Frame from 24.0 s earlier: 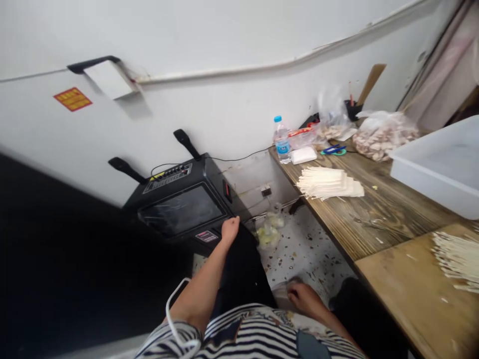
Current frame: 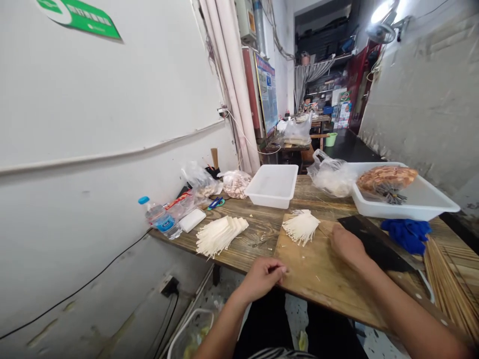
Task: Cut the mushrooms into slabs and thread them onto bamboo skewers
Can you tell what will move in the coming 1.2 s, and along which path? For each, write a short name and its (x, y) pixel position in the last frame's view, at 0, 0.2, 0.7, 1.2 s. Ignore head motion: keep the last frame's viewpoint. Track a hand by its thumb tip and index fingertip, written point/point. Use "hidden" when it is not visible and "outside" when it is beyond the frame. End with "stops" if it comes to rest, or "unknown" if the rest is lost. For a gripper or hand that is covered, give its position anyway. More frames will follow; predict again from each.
enoki mushroom slab on bamboo skewers: (302, 227) (301, 226) (292, 221) (270, 239)
left hand: (288, 267)/(289, 275) (277, 263)/(279, 271) (266, 245)/(268, 239) (269, 251)/(266, 234)

